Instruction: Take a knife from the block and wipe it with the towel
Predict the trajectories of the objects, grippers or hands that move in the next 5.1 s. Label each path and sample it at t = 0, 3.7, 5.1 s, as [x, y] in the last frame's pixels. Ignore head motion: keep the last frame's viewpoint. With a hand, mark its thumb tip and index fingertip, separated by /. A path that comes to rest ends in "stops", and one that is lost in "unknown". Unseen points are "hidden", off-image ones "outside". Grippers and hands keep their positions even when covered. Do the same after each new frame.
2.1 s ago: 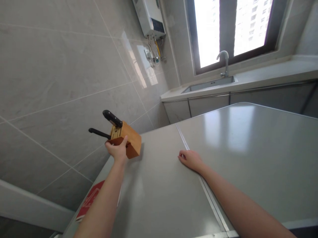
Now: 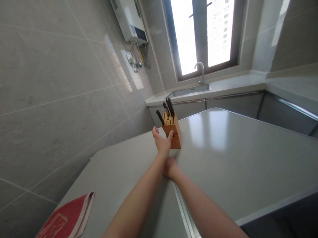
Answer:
red towel with white lettering: [65, 219] [157, 175] [159, 177]

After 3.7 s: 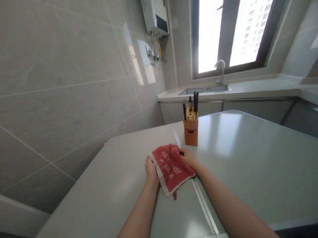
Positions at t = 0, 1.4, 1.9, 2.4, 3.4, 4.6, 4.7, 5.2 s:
red towel with white lettering: [171, 169] [173, 170] [173, 171] [174, 172] [174, 172] [175, 175] stops

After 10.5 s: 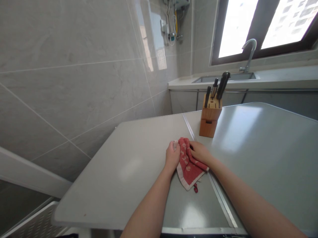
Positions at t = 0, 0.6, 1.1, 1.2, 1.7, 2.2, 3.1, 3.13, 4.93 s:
red towel with white lettering: [189, 164] [189, 164] [189, 162] [188, 160] [188, 154] [190, 153] [192, 149] [191, 149] [189, 150]
left hand: [179, 143]/[180, 146] [178, 143]/[179, 146] [174, 140]/[176, 141] [171, 139]/[173, 140] [166, 138]/[169, 140] [168, 145]/[165, 134] [177, 141]/[179, 139] [177, 141]/[179, 139] unknown
right hand: [186, 147]/[185, 149] [186, 146]/[185, 148] [187, 144]/[184, 145] [188, 141]/[184, 142] [195, 137]/[191, 139] [198, 135]/[197, 135] [199, 136]/[194, 132] [198, 137]/[194, 134] [197, 138]/[194, 133]

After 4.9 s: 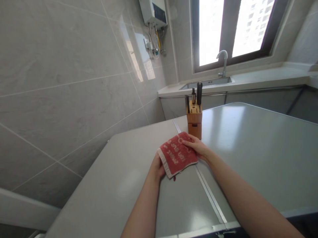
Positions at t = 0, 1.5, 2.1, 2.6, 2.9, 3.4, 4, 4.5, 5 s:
red towel with white lettering: [177, 155] [178, 157] [182, 160] [182, 159] [181, 159] [181, 159] [183, 158] [180, 155] [180, 152]
small black-handled knife: [188, 106] [188, 106] [188, 106] [187, 103] [186, 104] [186, 89] [160, 144] [166, 145] [167, 144]
right hand: [183, 142]/[181, 137] [182, 144]/[178, 146] [182, 141]/[180, 145] unknown

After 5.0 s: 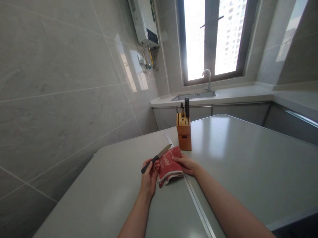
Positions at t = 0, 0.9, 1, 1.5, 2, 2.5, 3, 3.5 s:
red towel with white lettering: [170, 166] [172, 160] stops
small black-handled knife: [158, 157] [163, 155] stops
left hand: [154, 162]/[152, 160] [159, 163]/[159, 158] [161, 164]/[160, 158] [163, 165]/[162, 158] stops
right hand: [173, 158]/[170, 156] [175, 154]/[174, 151] [175, 154]/[174, 151] [175, 153]/[174, 150] stops

